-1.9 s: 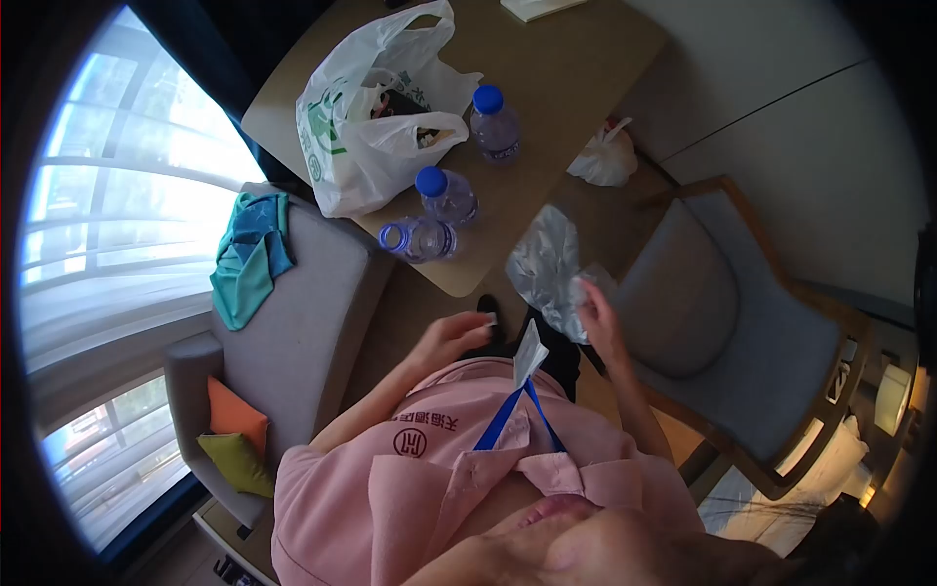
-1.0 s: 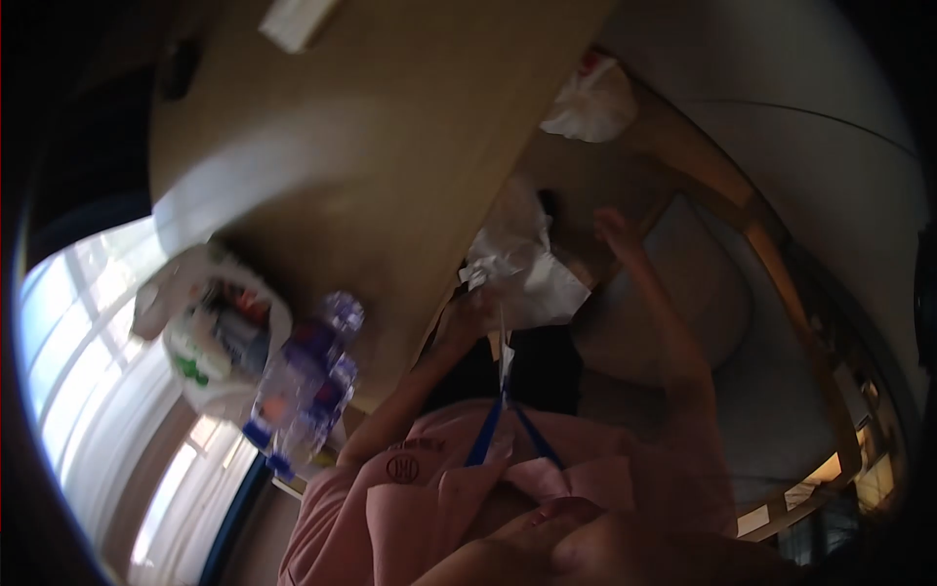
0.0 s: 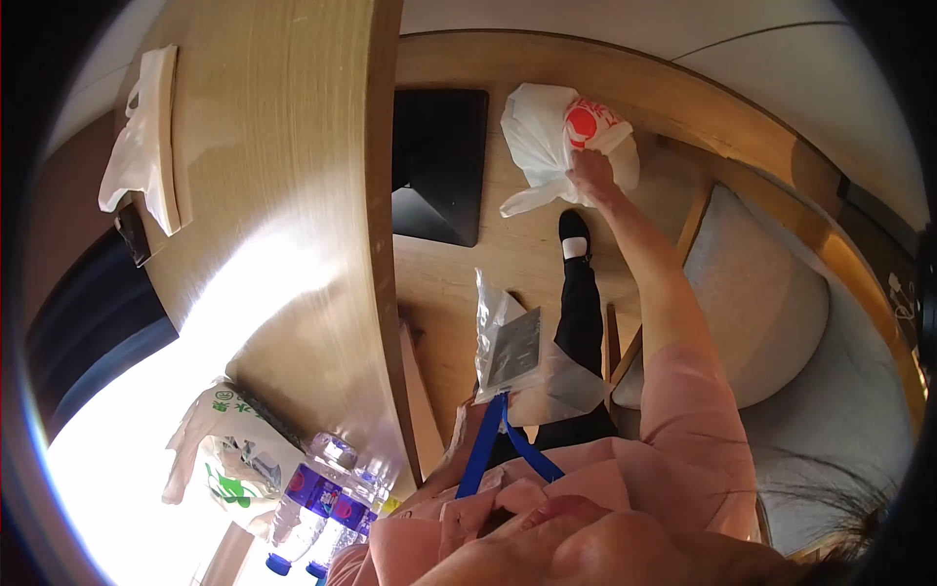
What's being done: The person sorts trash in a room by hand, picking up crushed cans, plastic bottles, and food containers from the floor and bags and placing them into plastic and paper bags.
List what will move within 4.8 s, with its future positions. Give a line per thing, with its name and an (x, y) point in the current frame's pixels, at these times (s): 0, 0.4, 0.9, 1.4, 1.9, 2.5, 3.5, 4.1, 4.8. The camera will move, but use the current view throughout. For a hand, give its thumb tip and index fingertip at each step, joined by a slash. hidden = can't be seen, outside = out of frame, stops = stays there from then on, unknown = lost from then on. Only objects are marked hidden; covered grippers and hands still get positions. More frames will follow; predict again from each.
clear plastic bag: (539, 359) (519, 381) (492, 326) (510, 317) (486, 354) (465, 460) (501, 408) (505, 470) (540, 483)
white plastic bag with red logo: (568, 139) (569, 187) (588, 188) (585, 221) (558, 350) (514, 417) (538, 423) (548, 434) (590, 444)
left hand: (500, 401)/(500, 393) (557, 429)/(555, 416) (544, 342)/(541, 331) (552, 309)/(562, 295) (508, 383)/(505, 376) (498, 484)/(495, 478) (562, 410)/(564, 402) (514, 457)/(515, 450) (557, 470)/(566, 457)
right hand: (572, 165)/(575, 160) (555, 261)/(560, 259) (589, 253)/(600, 238) (586, 283)/(581, 273) (554, 397)/(551, 396) (526, 469)/(526, 465) (527, 483)/(523, 478) (584, 490)/(584, 485) (626, 501)/(626, 498)

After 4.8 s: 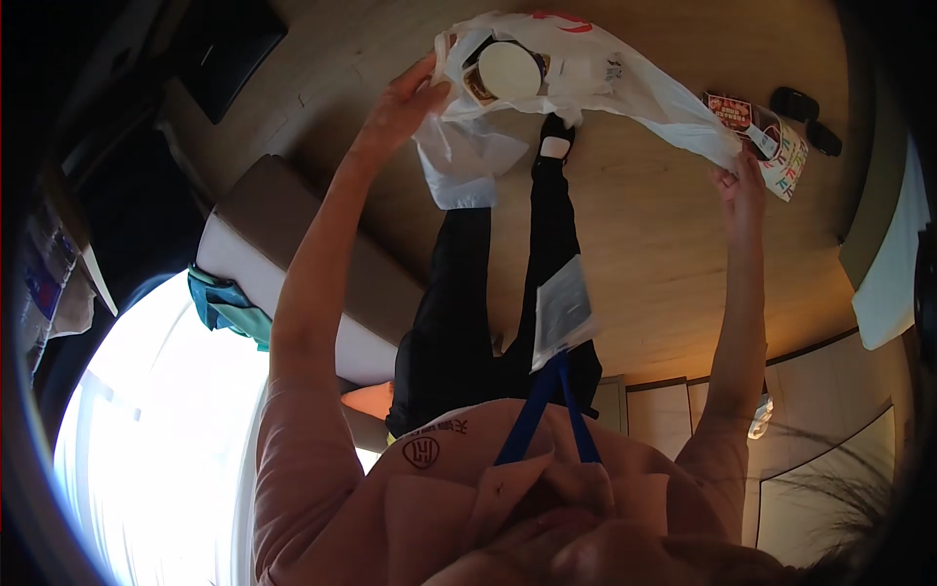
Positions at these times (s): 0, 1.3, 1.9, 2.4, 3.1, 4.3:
clear plastic bag: (461, 164) (437, 103) (481, 125) (527, 141) (549, 145) (355, 382)
white plastic bag with red logo: (556, 73) (568, 89) (588, 86) (589, 95) (591, 86) (566, 86)
crushed silver can: hidden hidden hidden (596, 118) (677, 137) (472, 324)
left hand: (446, 85)/(447, 53) (424, 71)/(426, 30) (512, 86)/(515, 37) (526, 105)/(531, 57) (504, 78)/(510, 42) (470, 413)/(466, 343)
right hand: (741, 152)/(735, 146) (593, 42)/(602, 31) (575, 130)/(567, 121) (608, 117)/(605, 117) (679, 149)/(685, 135) (502, 311)/(498, 269)

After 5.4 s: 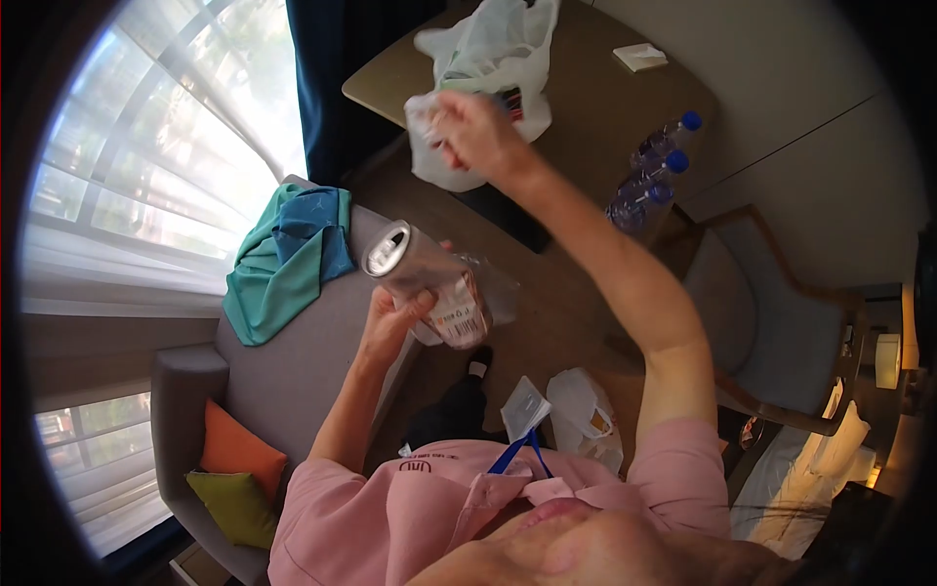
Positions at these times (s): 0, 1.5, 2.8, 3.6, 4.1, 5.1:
clear plastic bag: (495, 293) (559, 520) (545, 488) (565, 488) (579, 488) (584, 501)
white plastic bag with green print: (488, 85) (575, 485) (562, 453) (541, 469) (581, 484) (594, 488)
crushed silver can: (429, 283) (547, 495) (541, 455) (477, 496) (572, 526) (591, 524)
black food container with colorful label: (507, 103) hidden (560, 457) (535, 472) (565, 495) hidden
left hand: (431, 294)/(440, 259) (548, 498)/(545, 494) (544, 456)/(541, 450) (487, 488)/(481, 475) (567, 529)/(575, 519) (593, 528)/(589, 523)
right hand: (429, 113)/(427, 130) (574, 470)/(574, 462) (594, 517)/(594, 516) (572, 474)/(563, 469) (586, 486)/(582, 482) (565, 500)/(570, 491)

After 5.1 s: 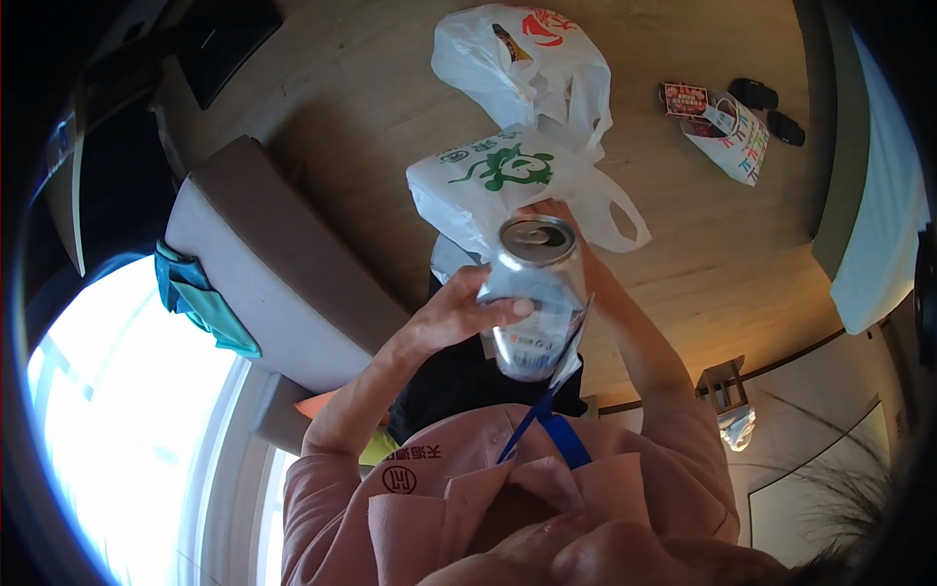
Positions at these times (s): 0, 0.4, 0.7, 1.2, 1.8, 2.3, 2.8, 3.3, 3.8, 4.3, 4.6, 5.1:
clear plastic bag: (451, 261) (436, 247) (442, 205) (492, 180) (412, 166) (422, 156) (432, 146) (449, 121) (430, 134) (420, 123) (414, 133) (399, 147)
white plastic bag with green print: (512, 183) (538, 159) (649, 162) (562, 106) (477, 103) (509, 94) (477, 109) (460, 59) (471, 93) (487, 89) (505, 64) (490, 103)
crushed silver can: (533, 296) (510, 304) (486, 152) (440, 84) (390, 113) (406, 127) (383, 98) (406, 111) (379, 96) (372, 83) (373, 87) (387, 98)
left hand: (531, 313)/(541, 287) (503, 324)/(515, 288) (482, 136)/(493, 144) (432, 83)/(455, 81) (379, 111)/(398, 111) (396, 128)/(411, 116) (374, 95)/(390, 87) (398, 111)/(411, 104) (371, 95)/(391, 91) (363, 79)/(384, 73) (363, 86)/(385, 84) (375, 98)/(394, 94)
right hand: (520, 231)/(515, 206) (593, 217)/(584, 221) (712, 224)/(710, 208) (545, 159)/(548, 139) (488, 90)/(486, 78) (468, 76)/(477, 62) (491, 80)/(485, 76) (462, 68)/(468, 57) (477, 96)/(477, 90) (528, 80)/(526, 74) (548, 50)/(540, 44) (564, 117)/(556, 118)

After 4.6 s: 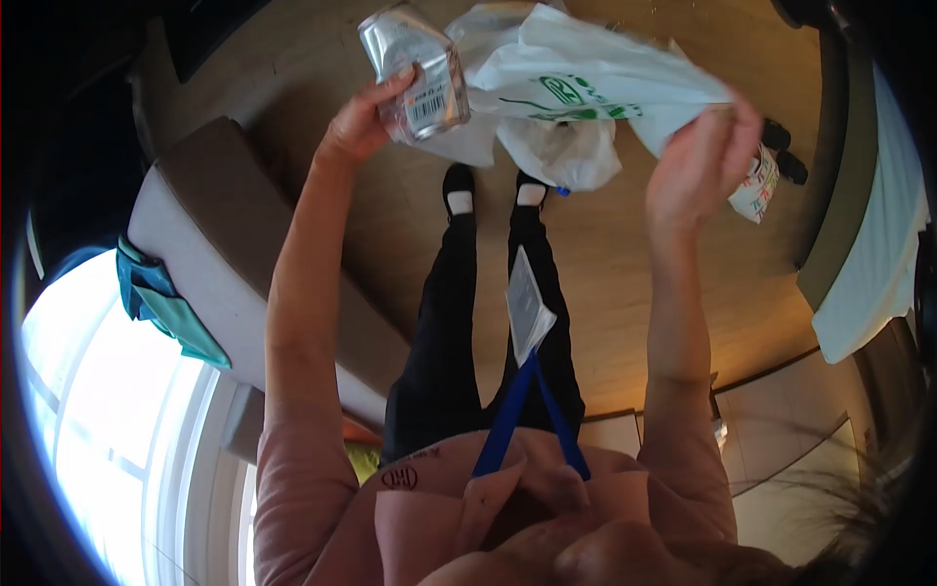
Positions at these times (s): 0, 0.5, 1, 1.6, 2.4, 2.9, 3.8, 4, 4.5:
clear plastic bag: (461, 144) (435, 157) (441, 160) (448, 163) (441, 161) (436, 159) (551, 168) (579, 188) (542, 222)
white plastic bag with red logo: (556, 132) (556, 132) (556, 132) (556, 132) (556, 132) (556, 132) (600, 98) (599, 97) (570, 106)
white plastic bag with green print: (593, 81) (552, 112) (500, 167) (573, 117) (464, 188) (668, 247) (597, 247) stops
crushed silver can: (414, 73) (428, 91) (440, 132) (415, 102) (423, 92) (428, 112) (521, 178) (551, 203) (464, 201)
black food container with colorful label: hidden hidden (590, 144) (590, 144) (590, 144) (590, 144) (627, 111) (620, 108) (604, 102)
crumpled clear plastic wrap: hidden hidden hidden hidden (638, 156) (638, 156) (657, 129) (582, 143) (554, 131)
left hand: (404, 70)/(428, 71) (414, 89)/(436, 87) (436, 127)/(453, 127) (406, 103)/(424, 100) (415, 122)/(435, 121) (421, 109)/(437, 106) (536, 190)/(533, 196) (565, 209)/(552, 202) (470, 211)/(477, 216)
right hand: (693, 97)/(679, 84) (636, 154)/(624, 152) (464, 242)/(464, 239) (684, 110)/(674, 89) (522, 199)/(507, 183) (721, 306)/(724, 297) (626, 162)/(632, 151) (539, 142)/(535, 125) (484, 131)/(482, 109)

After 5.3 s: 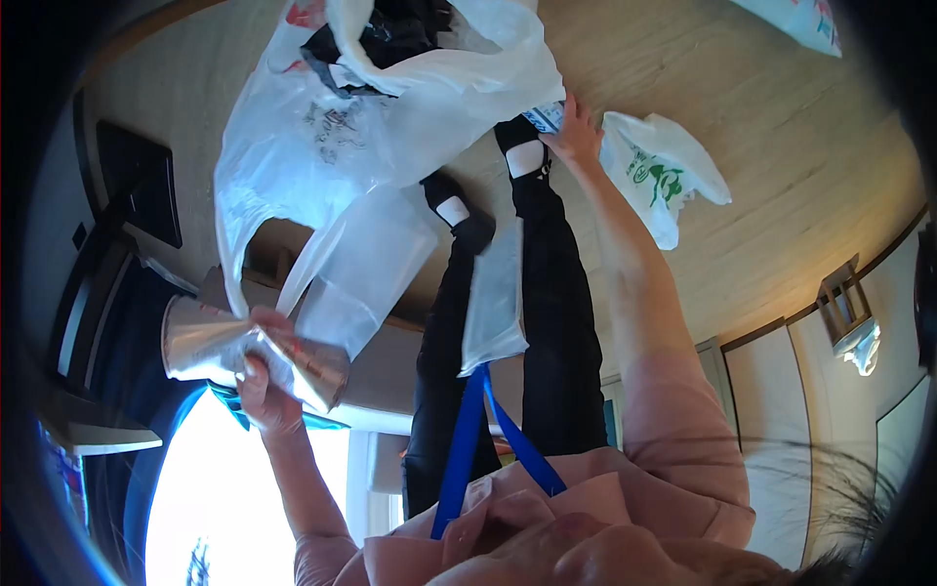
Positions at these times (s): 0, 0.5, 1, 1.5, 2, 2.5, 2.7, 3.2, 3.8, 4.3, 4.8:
clear plastic bag: (363, 267) (423, 471) (584, 473) (695, 453) (758, 432) (732, 433) (713, 540) hidden (874, 472) (884, 196) hidden
white plastic bag with red logo: (373, 110) (377, 69) stops
white plastic bag with green print: (659, 173) (659, 173) (667, 190) (702, 246) (695, 432) (695, 443) (718, 453) (776, 449) (898, 375) hidden hidden
crushed silver can: (256, 355) (426, 428) (595, 342) (691, 375) (736, 439) (704, 451) (747, 508) outside (805, 501) hidden hidden
small water bottle with blue cap: (545, 116) (682, 288) (711, 213) (685, 312) (646, 505) (646, 532) (663, 525) (743, 519) hidden hidden hidden
black food container with colorful label: (384, 32) (405, 44) stops
left hand: (251, 369)/(253, 315) (428, 455)/(407, 405) (605, 350)/(587, 325) (698, 385)/(685, 362) (739, 452)/(736, 425) (709, 460)/(697, 444) (751, 526)/(746, 488) outside (822, 514)/(796, 478) (894, 332)/(888, 299) unknown
right hand: (543, 135)/(568, 101) (676, 285)/(684, 285) (699, 216)/(705, 206) (672, 323)/(700, 306) (653, 499)/(664, 491) (649, 530)/(663, 522) (662, 531)/(684, 506) (747, 402)/(754, 351) unknown

